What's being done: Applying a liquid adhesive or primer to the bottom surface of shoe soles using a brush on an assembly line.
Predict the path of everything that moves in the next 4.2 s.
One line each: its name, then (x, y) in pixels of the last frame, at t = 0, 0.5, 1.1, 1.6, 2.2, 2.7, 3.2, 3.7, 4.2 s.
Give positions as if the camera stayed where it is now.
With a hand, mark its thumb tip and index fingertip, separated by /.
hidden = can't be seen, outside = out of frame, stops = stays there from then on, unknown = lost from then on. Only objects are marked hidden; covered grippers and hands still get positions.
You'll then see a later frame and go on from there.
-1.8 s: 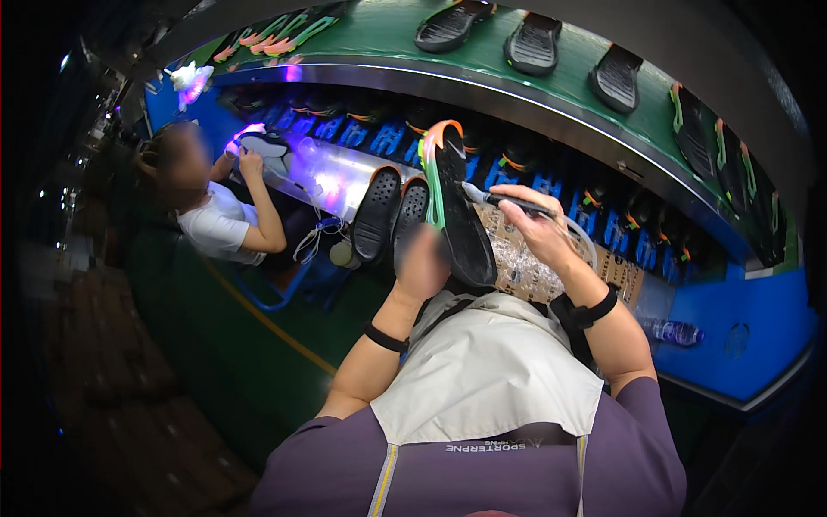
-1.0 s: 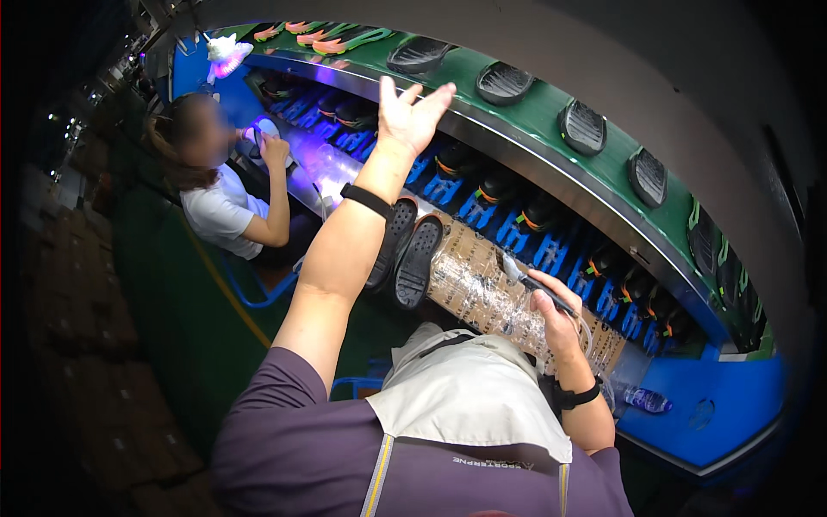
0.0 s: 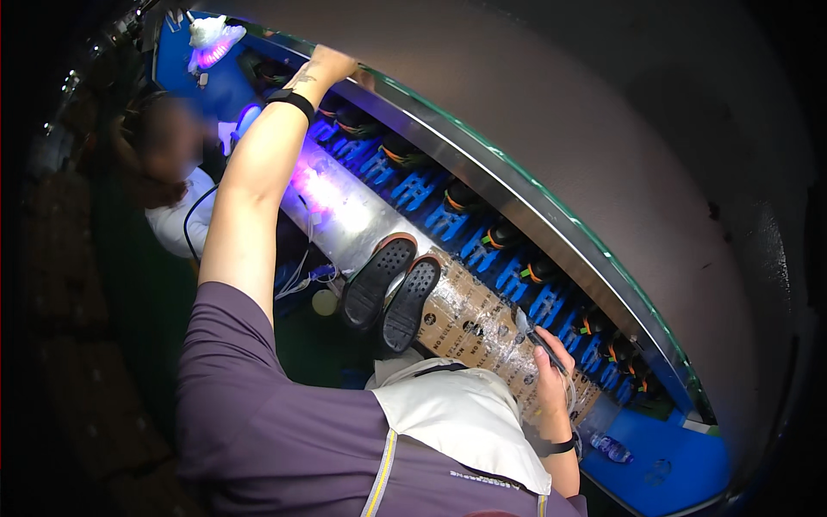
glue brush with feed tube: (539, 341) (553, 346) (554, 353) (537, 340) (508, 373) (505, 358) (511, 365) (505, 376) (485, 427)
black sole with orange-green trim: (349, 58) (339, 73) (465, 327) (499, 382) (484, 359) (507, 401) (497, 394) (472, 382) (474, 376)
left hand: (368, 52)/(357, 43) (350, 87)/(337, 82) (460, 311)/(476, 293) (447, 309)/(504, 310) (428, 289)/(487, 281) (442, 322)/(510, 317) (435, 309)/(500, 301) (393, 288)/(484, 286) (363, 263)/(481, 271)
right hand: (535, 348)/(537, 331) (551, 346)/(550, 334) (561, 361)/(559, 344) (530, 345)/(527, 329) (497, 377)/(498, 361) (500, 371)/(498, 346) (504, 375)/(503, 361) (490, 385)/(497, 368) (481, 441)/(475, 430)

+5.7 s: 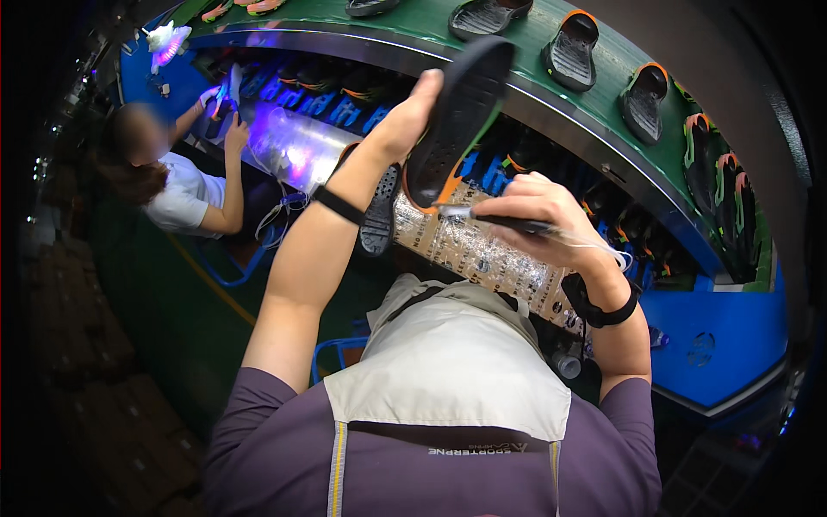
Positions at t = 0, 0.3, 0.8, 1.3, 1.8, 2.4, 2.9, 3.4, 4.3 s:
glue brush with feed tube: (498, 220) (535, 207) (517, 196) (478, 154) (485, 140) (441, 167) (423, 209) (430, 226) (456, 247)
black sole with orange-green trim: (457, 123) (409, 223) (437, 206) (450, 186) (443, 175) (426, 158) (398, 130) (376, 104) (460, 115)
left hand: (430, 71)/(473, 95) (360, 188)/(409, 208) (400, 201)/(447, 208) (410, 197)/(450, 184) (401, 178)/(452, 164) (387, 169)/(435, 153) (365, 160)/(415, 141) (328, 131)/(421, 112) (391, 86)/(456, 106)
right hand: (497, 236)/(482, 215) (534, 213)/(530, 201) (509, 196)/(505, 189) (464, 154)/(471, 141) (474, 148)/(478, 127) (430, 179)/(423, 157) (416, 227)/(402, 210) (430, 237)/(409, 214) (460, 250)/(430, 229)

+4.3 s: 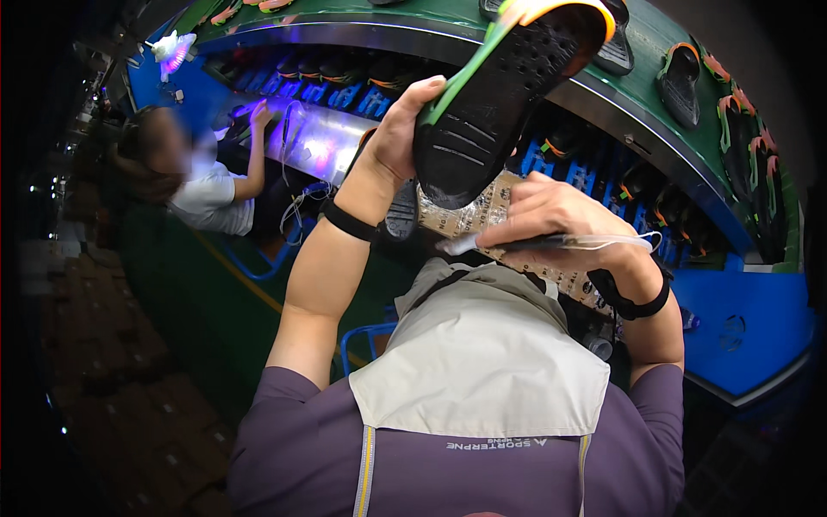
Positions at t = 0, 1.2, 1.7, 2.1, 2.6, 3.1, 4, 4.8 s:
glue brush with feed tube: (510, 242) (507, 155) (546, 142) (517, 178) (532, 180) (529, 183) (535, 167) (534, 162)
black sole with orange-green trim: (504, 101) (475, 152) (471, 147) (441, 138) (404, 162) outside stops
black sole with orange-green trim: outside outside outside outside outside outside (295, 13) (382, 127)
left hand: (430, 72)/(498, 91) (430, 135)/(483, 139) (440, 167)/(477, 144) (413, 166)/(449, 138) (368, 168)/(411, 153) (303, 14)/(335, 11) (293, 8)/(277, 9) (381, 123)/(398, 114)
right hand: (513, 245)/(483, 223) (502, 174)/(490, 147) (532, 145)/(526, 135) (515, 172)/(507, 165) (526, 183)/(521, 175) (528, 187)/(525, 178) (529, 168)/(529, 160) (534, 164)/(529, 155)

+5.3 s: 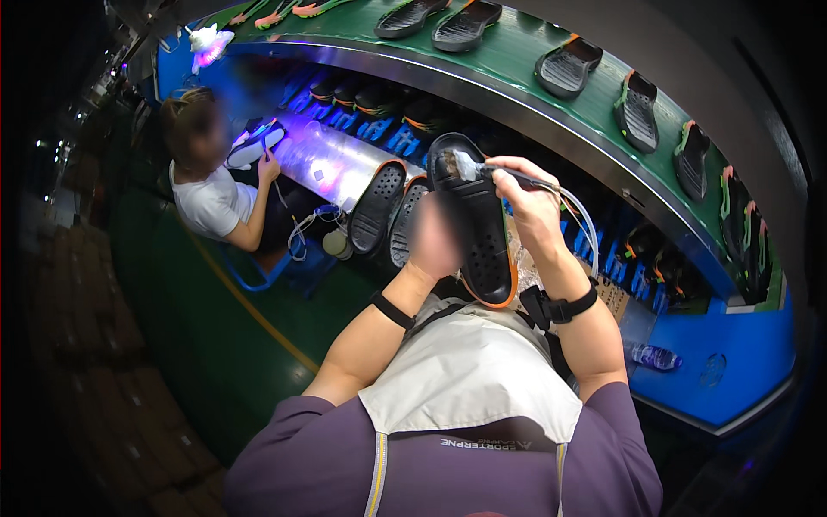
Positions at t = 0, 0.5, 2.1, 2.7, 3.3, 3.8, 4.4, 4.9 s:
glue brush with feed tube: (504, 174) (511, 261) (470, 253) (501, 214) (504, 202) (486, 237) (527, 227) (498, 161)
black sole with orange-green trim: (472, 220) (453, 194) (403, 147) (451, 116) (522, 145) (491, 154) (443, 255) (465, 209)
left hand: (422, 190)/(476, 182) (407, 167)/(469, 163) (350, 125)/(431, 109) (369, 72)/(483, 82) (523, 89)/(542, 123) (503, 104)/(508, 143) (410, 238)/(451, 256) (433, 209)/(480, 209)
right hand: (493, 178)/(488, 168) (506, 263)/(498, 247) (474, 276)/(450, 254) (501, 239)/(485, 211) (500, 220)/(483, 197) (483, 246)/(467, 228) (519, 227)/(516, 222) (482, 163)/(484, 158)

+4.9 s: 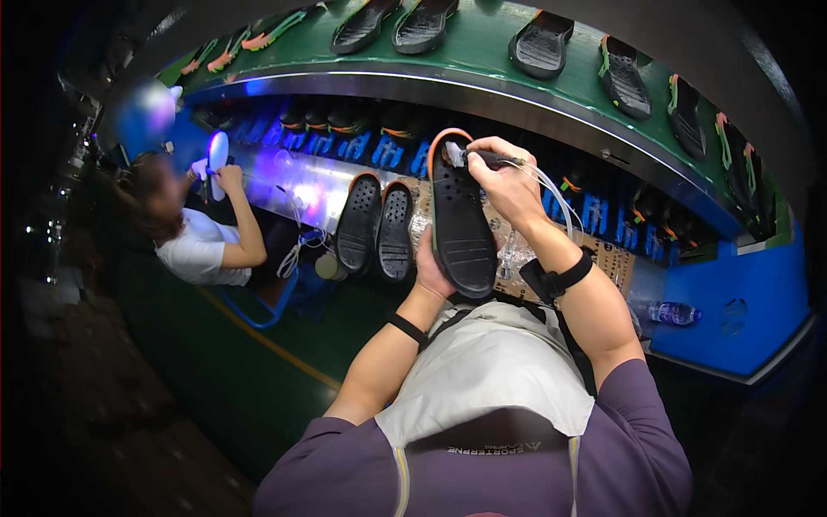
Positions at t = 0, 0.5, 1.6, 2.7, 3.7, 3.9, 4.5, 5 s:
glue brush with feed tube: (486, 158) (473, 223) (437, 168) (446, 234) (472, 259) (477, 241) (522, 154) (472, 169)
black sole with orange-green trim: (460, 215) (435, 186) (411, 175) (365, 128) (479, 162) (479, 162) (457, 171) (441, 185)
left hand: (427, 221)/(476, 210) (408, 206)/(447, 190) (375, 196)/(419, 172) (321, 164)/(416, 136) (435, 131)/(462, 145) (441, 133)/(467, 148) (410, 163)/(457, 166) (397, 179)/(448, 175)
right hand: (469, 164)/(469, 157) (461, 230)/(452, 211) (428, 178)/(417, 152) (456, 259)/(431, 235) (477, 277)/(450, 260) (478, 256)/(454, 236) (516, 164)/(511, 141) (462, 180)/(449, 157)

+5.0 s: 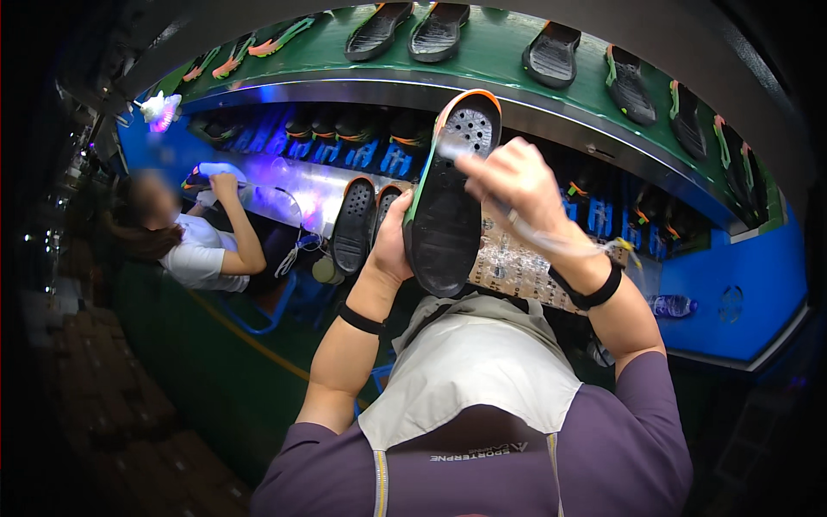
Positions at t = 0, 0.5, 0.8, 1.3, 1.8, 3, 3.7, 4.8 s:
glue brush with feed tube: (486, 178) (456, 267) (499, 217) (503, 221) (503, 203) (530, 196) (458, 182) (459, 144)
black sole with orange-green trim: (451, 194) (420, 216) (370, 141) (315, 39) stops
black sole with orange-green trim: (280, 36) (280, 36) (280, 36) (280, 36) hidden (258, 82) (398, 207) (441, 207)
left hand: (408, 189)/(459, 184) (375, 219)/(420, 207) (299, 141)/(375, 127) (304, 73)/(295, 75) (324, 51)/(312, 44) (269, 92)/(262, 88) (352, 198)/(410, 173) (384, 188)/(441, 166)
right hand: (475, 190)/(463, 167) (455, 278)/(436, 262) (494, 229)/(488, 207) (500, 231)/(495, 213) (497, 212)/(498, 199) (525, 196)/(521, 190) (457, 185)/(450, 173) (436, 151)/(433, 136)

